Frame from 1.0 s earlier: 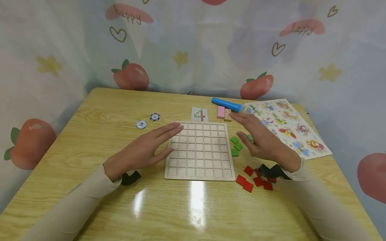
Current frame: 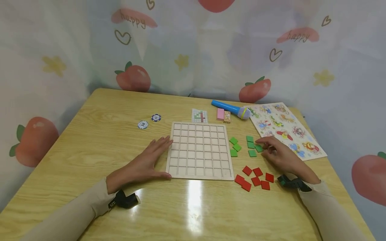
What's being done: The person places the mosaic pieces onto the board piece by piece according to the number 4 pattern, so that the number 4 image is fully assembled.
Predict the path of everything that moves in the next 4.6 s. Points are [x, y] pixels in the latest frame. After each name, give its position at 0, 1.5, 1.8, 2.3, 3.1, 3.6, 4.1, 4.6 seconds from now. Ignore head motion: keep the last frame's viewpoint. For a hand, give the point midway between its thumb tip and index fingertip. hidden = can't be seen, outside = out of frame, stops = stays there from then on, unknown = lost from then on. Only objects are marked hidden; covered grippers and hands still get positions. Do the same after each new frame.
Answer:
dark green square tile: [259, 148] [239, 142] [220, 135] [205, 128] stops
right hand: [261, 148] [241, 142] [223, 136] [207, 130] [241, 135] [257, 155] [254, 155] [254, 155]

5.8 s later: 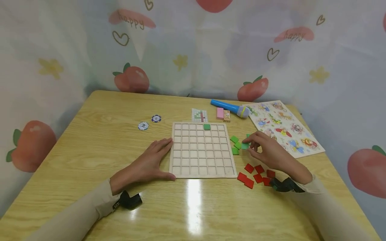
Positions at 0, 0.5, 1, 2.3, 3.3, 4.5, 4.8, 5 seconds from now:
dark green square tile: [245, 146] [211, 134] [199, 133] stops
light green square tile: [235, 151] [235, 151] hidden [235, 151] [235, 152] [216, 140] [200, 138] [195, 138]
right hand: [247, 148] [213, 136] [202, 135] [237, 150] [236, 153] [217, 143] [201, 141] [195, 141]

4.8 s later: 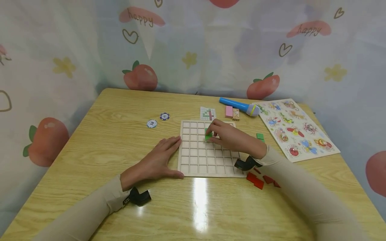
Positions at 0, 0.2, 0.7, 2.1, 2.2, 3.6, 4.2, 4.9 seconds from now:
light green square tile: hidden hidden hidden [248, 144] [248, 143] [209, 141] [193, 144] [194, 143]
right hand: [209, 140] [204, 140] [201, 140] [252, 146] [252, 146] [214, 143] [197, 145] [210, 137]

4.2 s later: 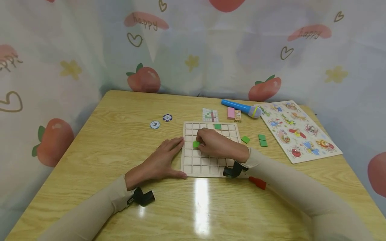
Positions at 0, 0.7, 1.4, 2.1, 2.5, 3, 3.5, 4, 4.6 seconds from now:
dark green square tile: [264, 143] [264, 143] [264, 143] [263, 143] [264, 143] [266, 144] [253, 146] [222, 148] [197, 153]
right hand: [199, 145] [213, 138] [270, 144] [268, 145] [268, 145] [271, 147] [258, 148] [225, 152] [199, 156]

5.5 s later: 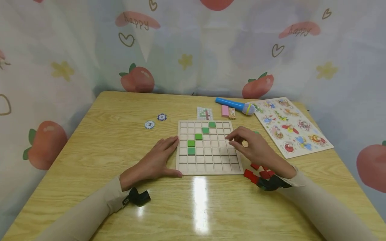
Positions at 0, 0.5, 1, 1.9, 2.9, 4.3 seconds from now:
light green square tile: [240, 137] [240, 137] [240, 136] [241, 137] [218, 141] [200, 150]
right hand: [230, 142] [252, 134] [244, 137] [243, 138] [221, 143] [214, 146]

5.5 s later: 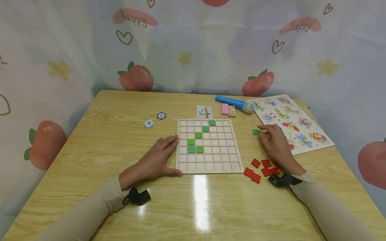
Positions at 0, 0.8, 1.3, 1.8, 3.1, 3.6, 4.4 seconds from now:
dark green square tile: [256, 132] [257, 132] [250, 132] [216, 145] [208, 149] stops
right hand: [261, 131] [259, 133] [253, 135] [221, 149] [282, 145] [284, 164] [283, 165]

